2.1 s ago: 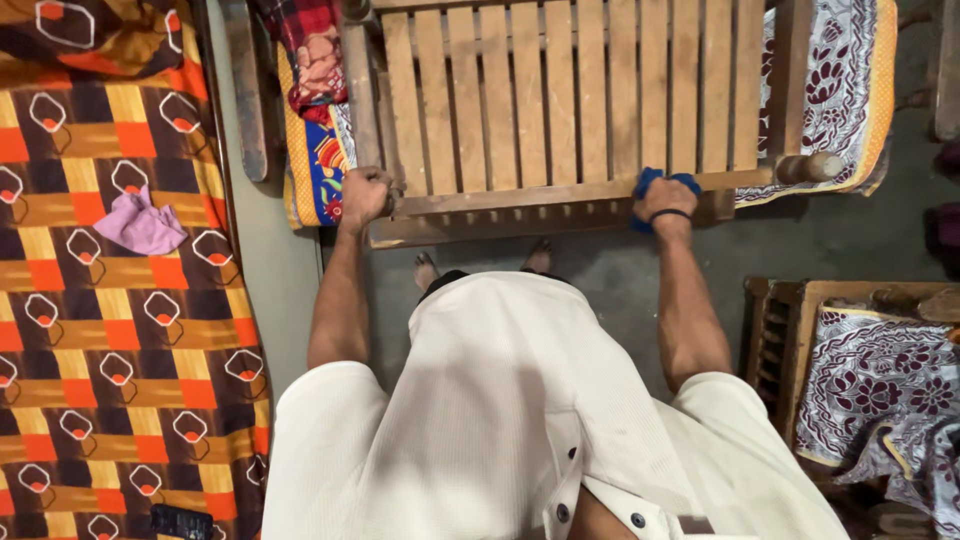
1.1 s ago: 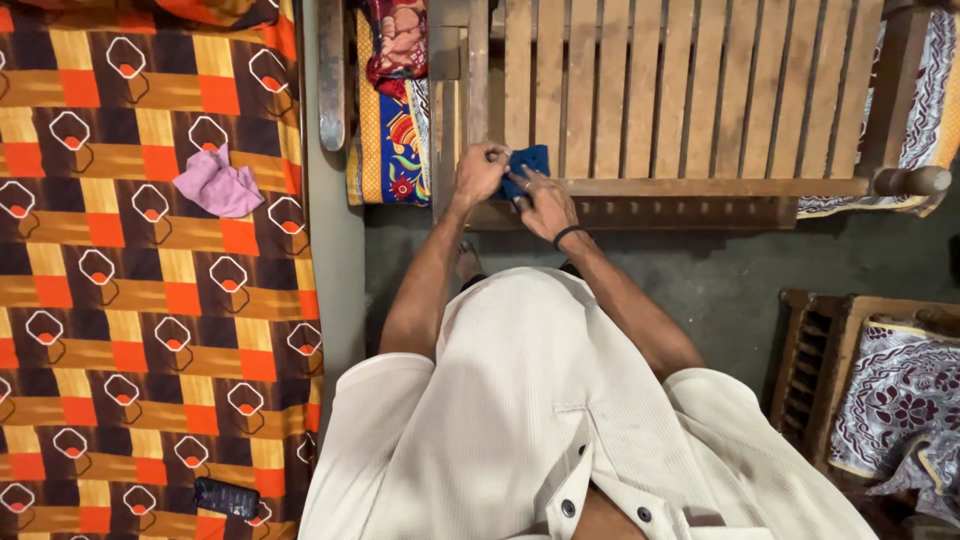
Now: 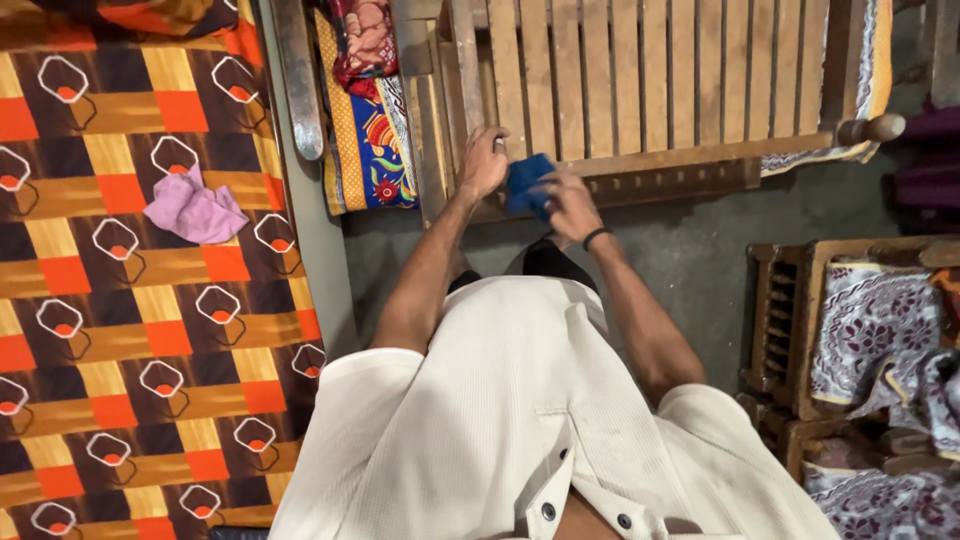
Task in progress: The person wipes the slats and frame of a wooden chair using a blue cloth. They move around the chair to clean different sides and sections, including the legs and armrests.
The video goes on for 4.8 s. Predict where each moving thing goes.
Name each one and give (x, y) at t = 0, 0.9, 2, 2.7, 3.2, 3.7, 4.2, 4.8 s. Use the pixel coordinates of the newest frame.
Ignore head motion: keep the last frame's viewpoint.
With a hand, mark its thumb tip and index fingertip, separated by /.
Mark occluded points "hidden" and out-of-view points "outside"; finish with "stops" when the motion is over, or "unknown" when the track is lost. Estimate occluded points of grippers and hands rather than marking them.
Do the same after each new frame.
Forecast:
blue cloth: (530, 185) (527, 140) (475, 96) (525, 200) (497, 200) (484, 217) (457, 223) (410, 145)
left hand: (498, 138)/(505, 131) (503, 151)/(486, 131) (483, 159)/(452, 123) (481, 180)/(484, 162) (489, 210)/(485, 193) (446, 208)/(440, 197) (459, 207)/(450, 201) (412, 163)/(417, 140)
right hand: (552, 204)/(535, 189) (534, 186)/(512, 163) (480, 100)/(492, 96) (510, 186)/(515, 178) (518, 183)/(498, 178) (528, 217)/(526, 218) (503, 229)/(504, 226) (424, 184)/(422, 171)

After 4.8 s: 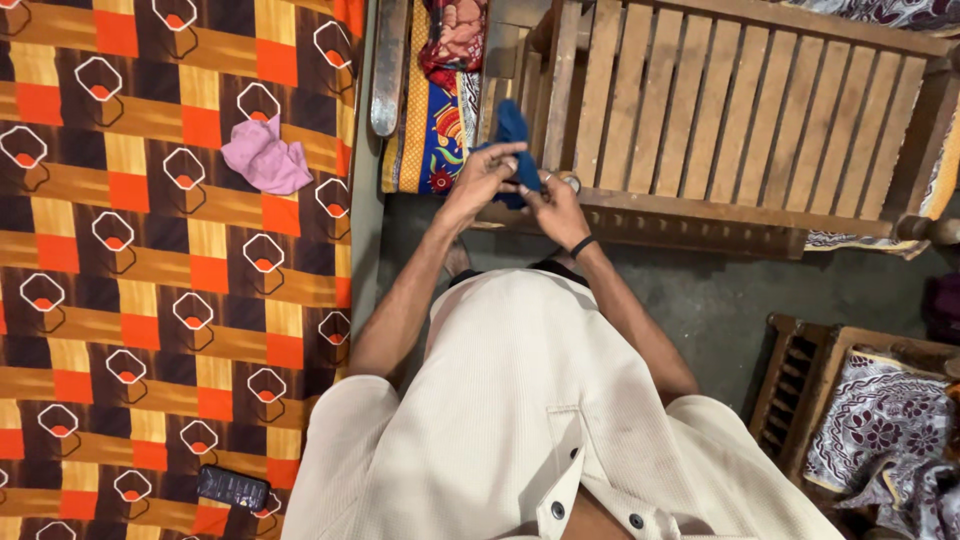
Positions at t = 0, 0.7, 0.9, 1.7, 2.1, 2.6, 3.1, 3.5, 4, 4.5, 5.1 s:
blue cloth: (516, 150) (517, 175) (512, 167) (560, 209) (532, 165) (562, 182) (563, 176) (566, 185) (542, 153) (556, 209) (548, 210)
left hand: (514, 167)/(523, 147) (482, 121)/(479, 130) (479, 111)/(475, 120) (513, 174)/(499, 171) (495, 115)/(495, 121) (559, 150)/(554, 155) (550, 181)/(545, 163) (546, 178)/(568, 134) (543, 170)/(554, 146) (533, 207)/(528, 196) (528, 175)/(533, 194)
right hand: (522, 189)/(520, 177) (556, 181)/(554, 180) (533, 206)/(554, 187) (607, 204)/(608, 202) (587, 186)/(593, 175) (572, 132)/(579, 127) (587, 144)/(577, 150) (582, 177)/(576, 156) (578, 183)/(577, 147) (574, 217)/(586, 194) (601, 222)/(598, 197)

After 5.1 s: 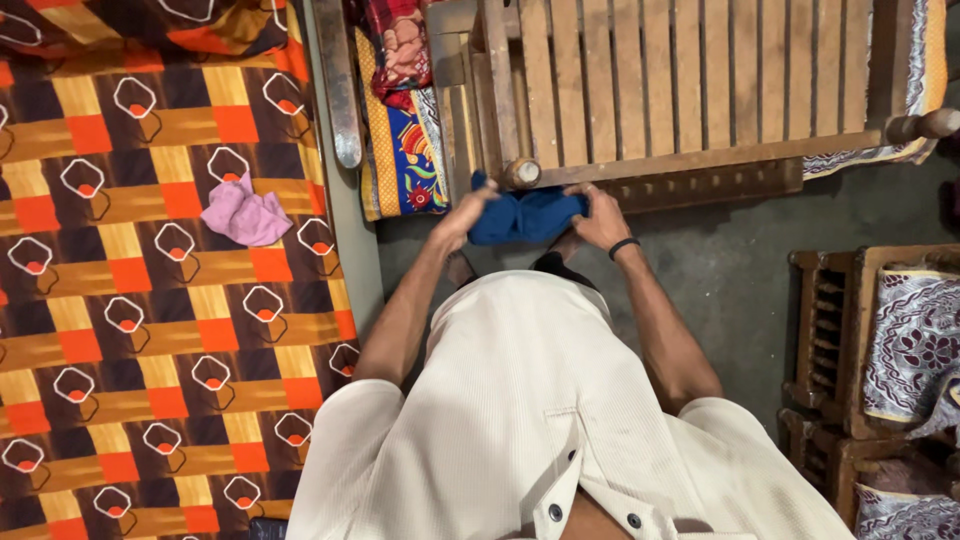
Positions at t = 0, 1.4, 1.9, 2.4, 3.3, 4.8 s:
blue cloth: (523, 214) (501, 151) (506, 127) (525, 105) (509, 138) (419, 420)
left hand: (497, 184)/(507, 200) (514, 180)/(522, 156) (513, 148)/(520, 131) (522, 127)/(511, 104) (502, 140)/(491, 125) (412, 434)/(399, 429)
right hand: (577, 217)/(571, 192) (570, 169)/(568, 161) (567, 142)/(565, 135) (539, 73)/(529, 69) (510, 119)/(512, 109) (346, 394)/(327, 375)

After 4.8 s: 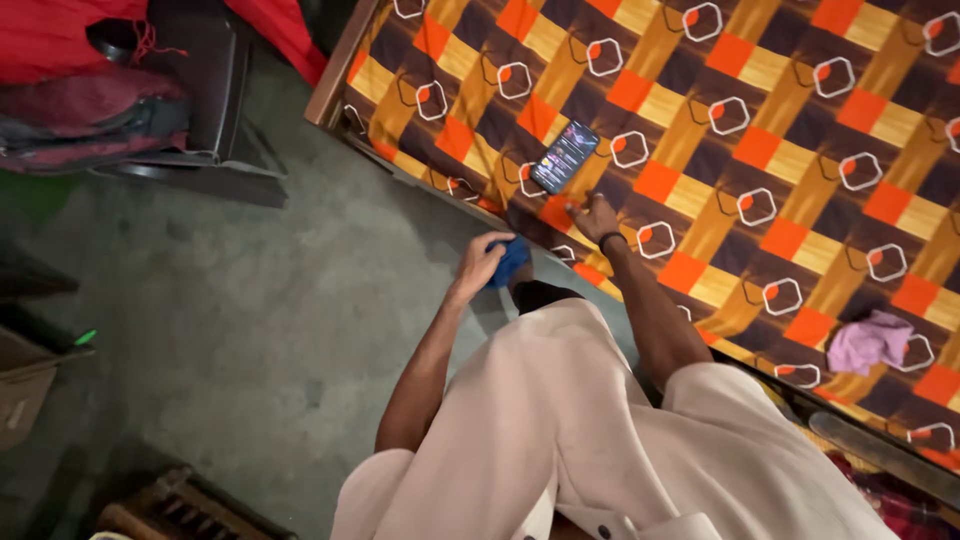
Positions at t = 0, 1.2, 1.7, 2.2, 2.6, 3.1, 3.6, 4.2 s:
blue cloth: (510, 262) (479, 233) (526, 236) (598, 303) (672, 377) (678, 470) outside (677, 533)
dark smartphone: (564, 158) (587, 123) (599, 132) (599, 132) (599, 132) (599, 132) hidden hidden
left hand: (502, 248)/(512, 236) (470, 227)/(480, 216) (532, 226)/(541, 217) (614, 267)/(629, 280) (654, 337)/(655, 370) (679, 455)/(675, 466) outside (668, 528)/(684, 539)
right hand: (566, 204)/(588, 192) (573, 133)/(623, 154) (578, 212)/(579, 218) (648, 299)/(612, 291) (729, 395)/(725, 380) (717, 506)/(738, 496) outside outside

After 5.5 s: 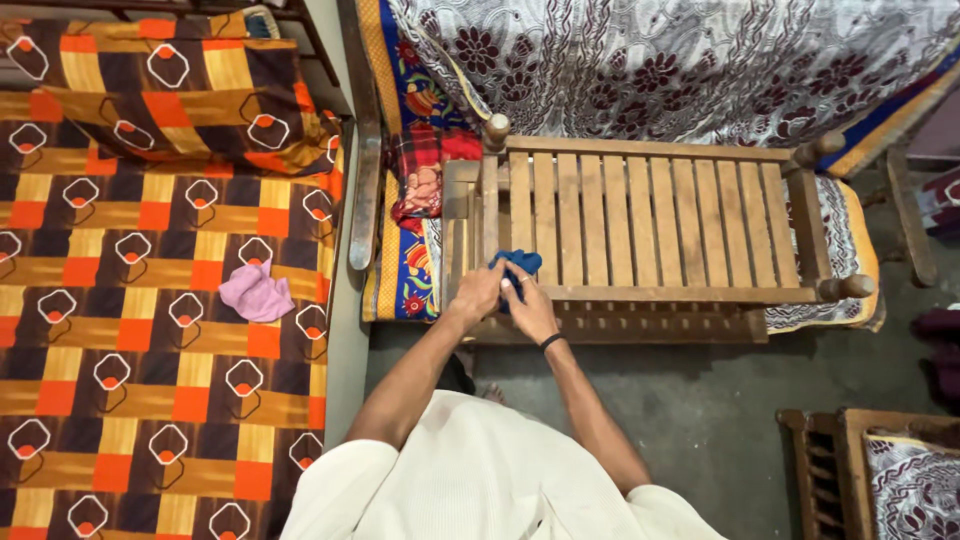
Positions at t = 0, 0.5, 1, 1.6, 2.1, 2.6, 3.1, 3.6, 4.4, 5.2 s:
blue cloth: (516, 268) (516, 281) (520, 285) (492, 286) (506, 311) (559, 232) (644, 284) (558, 281) (603, 288) (749, 287)
left hand: (498, 289)/(500, 264) (508, 299)/(502, 284) (523, 293)/(519, 297) (470, 271)/(466, 273) (508, 293)/(510, 295) (564, 255)/(561, 240) (571, 256)/(565, 249) (556, 285)/(550, 276) (552, 286)/(536, 265) (531, 293)/(517, 257)
right hand: (506, 283)/(511, 264) (514, 283)/(513, 276) (527, 289)/(529, 288) (577, 289)/(571, 284) (599, 285)/(584, 287) (604, 239)/(581, 239) (655, 270)/(647, 266) (556, 325)/(557, 291) (646, 311)/(629, 293) (760, 272)/(776, 249)

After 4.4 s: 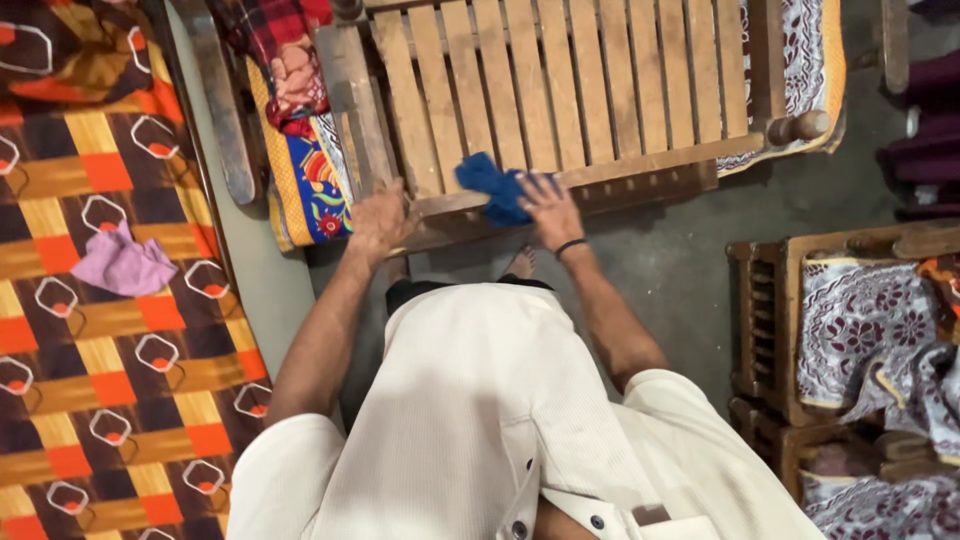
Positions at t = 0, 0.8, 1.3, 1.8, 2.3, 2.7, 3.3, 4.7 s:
blue cloth: (498, 189) (664, 166) (636, 159) (570, 175) (491, 205) (501, 191) (466, 173) (532, 145)
left hand: (418, 215)/(397, 189) (401, 221)/(378, 177) (408, 226)/(381, 190) (411, 217)/(390, 191) (492, 220)/(482, 185) (477, 200)/(473, 189) (401, 135)/(418, 145) (382, 151)/(370, 137)
right hand: (539, 220)/(519, 200) (670, 157)/(694, 123) (609, 187)/(623, 171) (567, 189)/(562, 173) (517, 179)/(500, 174) (510, 196)/(523, 168) (536, 148)/(545, 132) (620, 138)/(620, 139)

